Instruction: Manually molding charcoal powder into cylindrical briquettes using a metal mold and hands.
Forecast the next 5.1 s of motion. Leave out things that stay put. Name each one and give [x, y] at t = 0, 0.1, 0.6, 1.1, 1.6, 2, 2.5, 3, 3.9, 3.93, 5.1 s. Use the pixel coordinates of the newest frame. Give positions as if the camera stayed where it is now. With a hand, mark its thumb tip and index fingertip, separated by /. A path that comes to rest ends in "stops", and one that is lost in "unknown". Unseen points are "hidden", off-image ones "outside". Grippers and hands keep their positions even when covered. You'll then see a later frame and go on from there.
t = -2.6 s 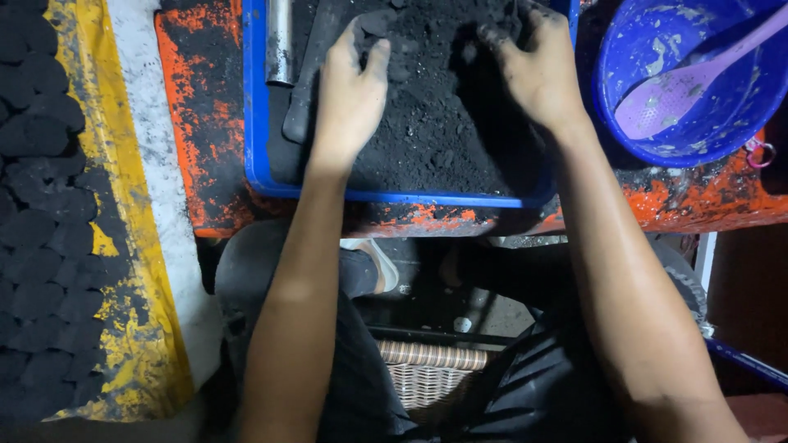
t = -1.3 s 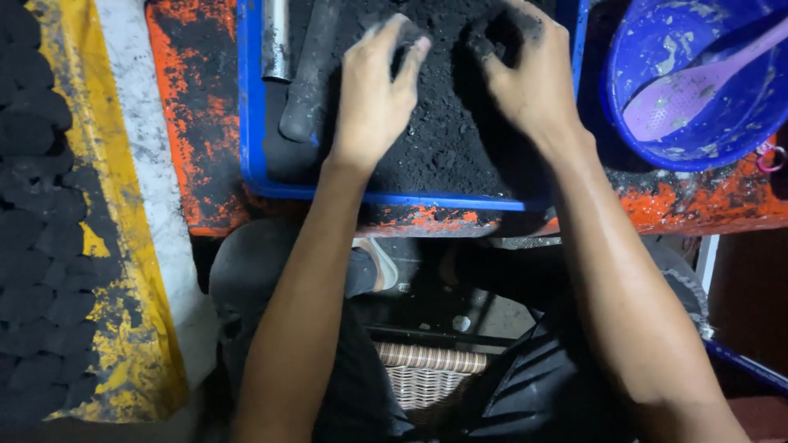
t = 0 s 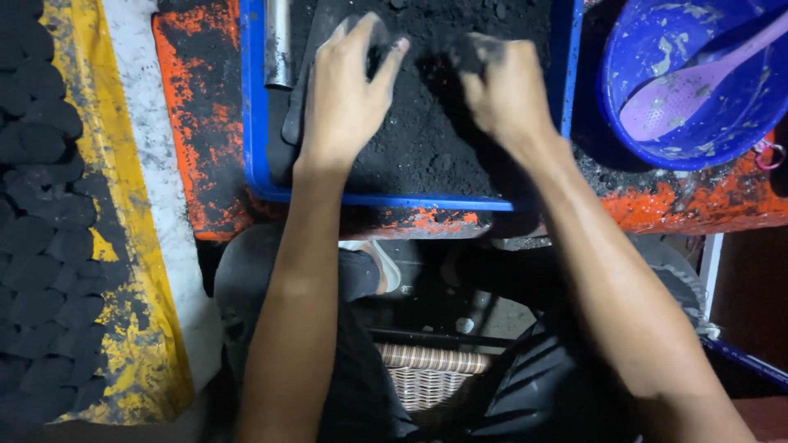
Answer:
black charcoal powder mixture: [431, 86] [435, 89] [447, 91] [438, 95] [436, 95] [438, 95] [440, 96] [467, 87] [439, 81] [441, 82] [450, 87]
left hand: [402, 43]/[382, 23] [398, 50]/[373, 1] [437, 119]/[439, 46] [432, 58]/[397, 102] [433, 63]/[398, 108] [430, 70]/[407, 51] [424, 66]/[398, 21] [467, 125]/[463, 74] [418, 47]/[410, 19] [422, 47]/[415, 27] [439, 65]/[435, 64]
right hand: [477, 70]/[479, 80] [476, 29]/[515, 69] [457, 96]/[466, 24] [448, 41]/[454, 48] [454, 32]/[470, 82] [450, 48]/[462, 78] [474, 51]/[456, 36] [475, 26]/[486, 51] [470, 49]/[457, 53] [472, 41]/[464, 54] [473, 41]/[494, 69]

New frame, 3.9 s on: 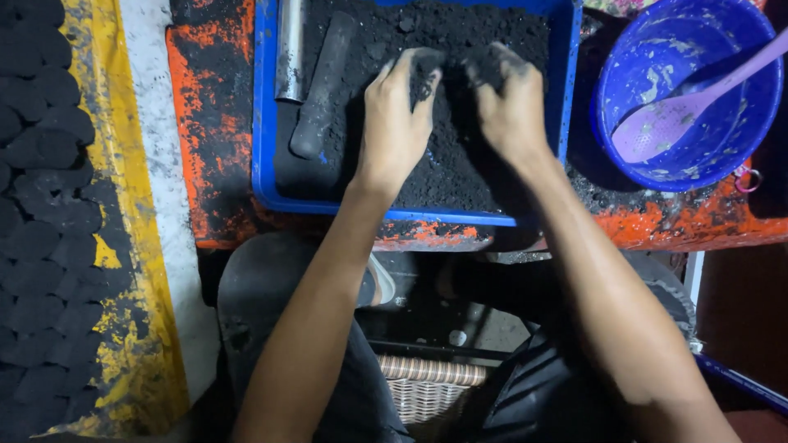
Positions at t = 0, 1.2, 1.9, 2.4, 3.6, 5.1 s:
black charcoal powder mixture: [451, 106] [459, 110] [451, 110] [454, 119] [442, 114] [438, 121]
left hand: [434, 74]/[428, 54] [450, 90]/[446, 90] [441, 66]/[409, 115] [467, 112]/[426, 55] [425, 68]/[380, 32] [428, 76]/[402, 34]
right hand: [480, 69]/[472, 81] [481, 69]/[501, 96] [476, 72]/[474, 72] [430, 163]/[472, 73] [456, 200]/[439, 169] [469, 114]/[459, 101]

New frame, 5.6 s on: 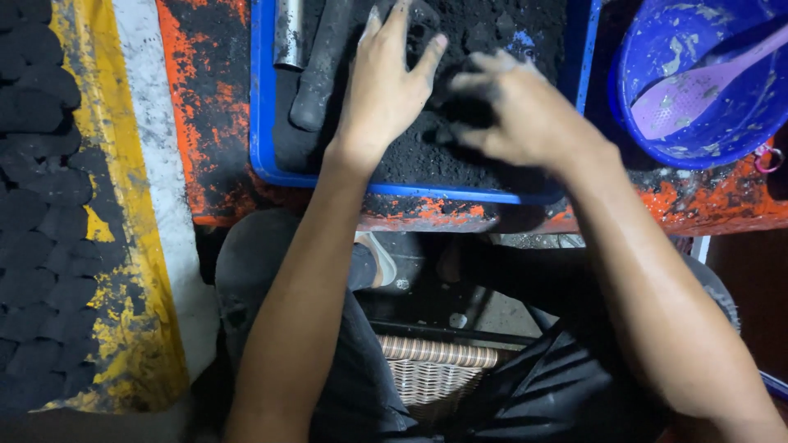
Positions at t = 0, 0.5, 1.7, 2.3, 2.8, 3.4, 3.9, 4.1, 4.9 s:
black charcoal powder mixture: [446, 84] [446, 85] [449, 86] [443, 87] [456, 85] [460, 84] [470, 87] [457, 79] [459, 71]
left hand: [441, 39]/outside [442, 39]/outside [441, 48]/[411, 4] [441, 51]/[420, 7] [437, 73]/[423, 21] [452, 47]/[414, 77] [460, 111]/[466, 59] [439, 78]/[439, 48] [490, 72]/[434, 9]
right hand: [458, 137]/[450, 88] [465, 105]/[446, 93] [481, 129]/[480, 79] [457, 131]/[452, 98] [497, 116]/[504, 15] [499, 33]/[505, 45] [497, 39]/[522, 11] [470, 70]/outside [441, 112]/[475, 21]

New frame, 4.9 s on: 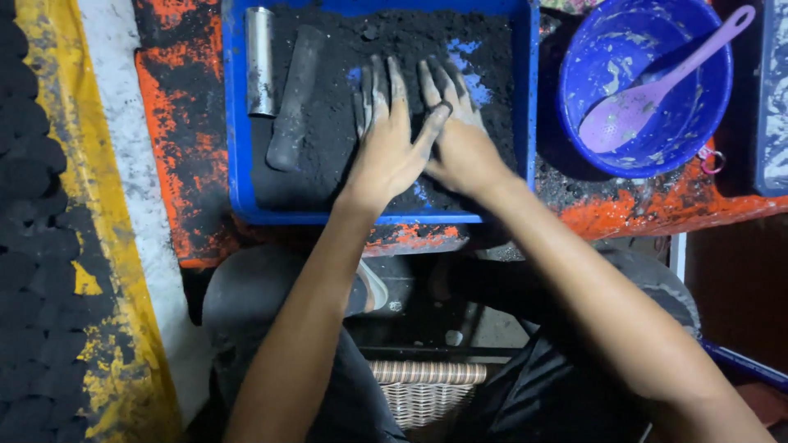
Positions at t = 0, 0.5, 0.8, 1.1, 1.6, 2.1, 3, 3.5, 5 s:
left hand: [442, 109]/[388, 58] [405, 85]/[395, 66] [395, 89]/[389, 90] [407, 91]/[383, 68] [415, 194]/[404, 148] [396, 162]/[398, 140] [389, 141]/[395, 94] [409, 100]/[391, 113] [405, 93]/[396, 88]
right hand: [404, 145]/[425, 65] [451, 88]/[450, 105] [456, 83]/[452, 56] [473, 79]/[496, 93] [473, 163]/[430, 99] [425, 182]/[422, 171] [456, 139]/[426, 105] [443, 105]/[449, 96] [455, 77]/[451, 59]

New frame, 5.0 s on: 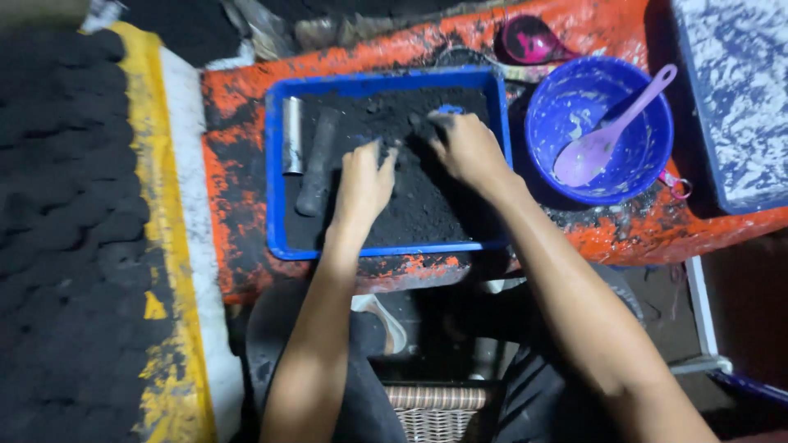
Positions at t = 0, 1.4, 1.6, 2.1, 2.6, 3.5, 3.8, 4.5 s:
black charcoal powder mixture: [412, 166] [434, 181] [426, 177] [431, 171] [447, 179] [410, 171] [429, 174] [428, 179]
left hand: [394, 150]/[388, 147] [441, 180]/[399, 142] [469, 208]/[397, 134] [411, 165]/[414, 133] [445, 185]/[434, 137] [394, 128]/[384, 127] [415, 128]/[411, 144] [415, 132]/[407, 115]
right hand: [433, 136]/[429, 124] [417, 128]/[416, 134] [430, 137]/[434, 111] [447, 124]/[445, 119] [456, 152]/[452, 133] [419, 176]/[415, 152] [436, 156]/[438, 138] [440, 156]/[436, 153]

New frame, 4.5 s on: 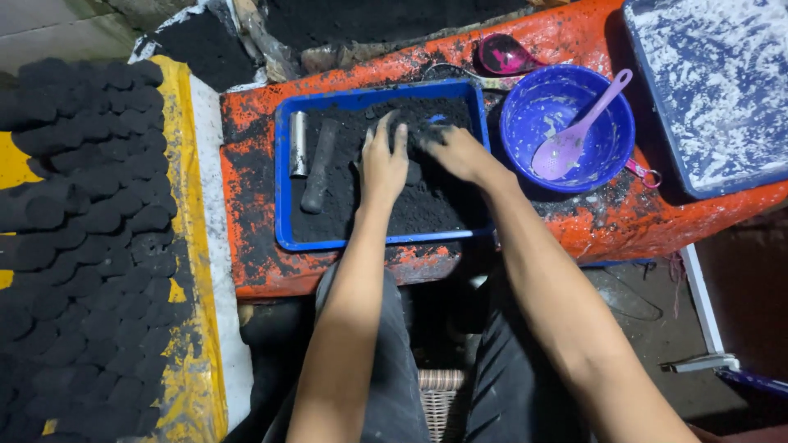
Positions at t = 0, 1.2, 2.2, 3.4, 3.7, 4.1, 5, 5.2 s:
black charcoal powder mixture: [416, 170] [399, 164] [410, 165] [398, 166] [409, 166] [410, 164] stops
left hand: [401, 126]/[395, 114] [368, 119]/[370, 118] [383, 120]/[381, 126] [383, 134]/[379, 137] [390, 128]/[393, 143] [394, 132]/[387, 144] [384, 118]/[372, 100] [388, 119]/[377, 102]
right hand: [425, 148]/[423, 147] [408, 151]/[420, 156] [435, 139]/[440, 145] [409, 142]/[406, 130] [412, 140]/[411, 116] [431, 130]/[429, 126] [428, 128]/[423, 117] [425, 129]/[420, 118]

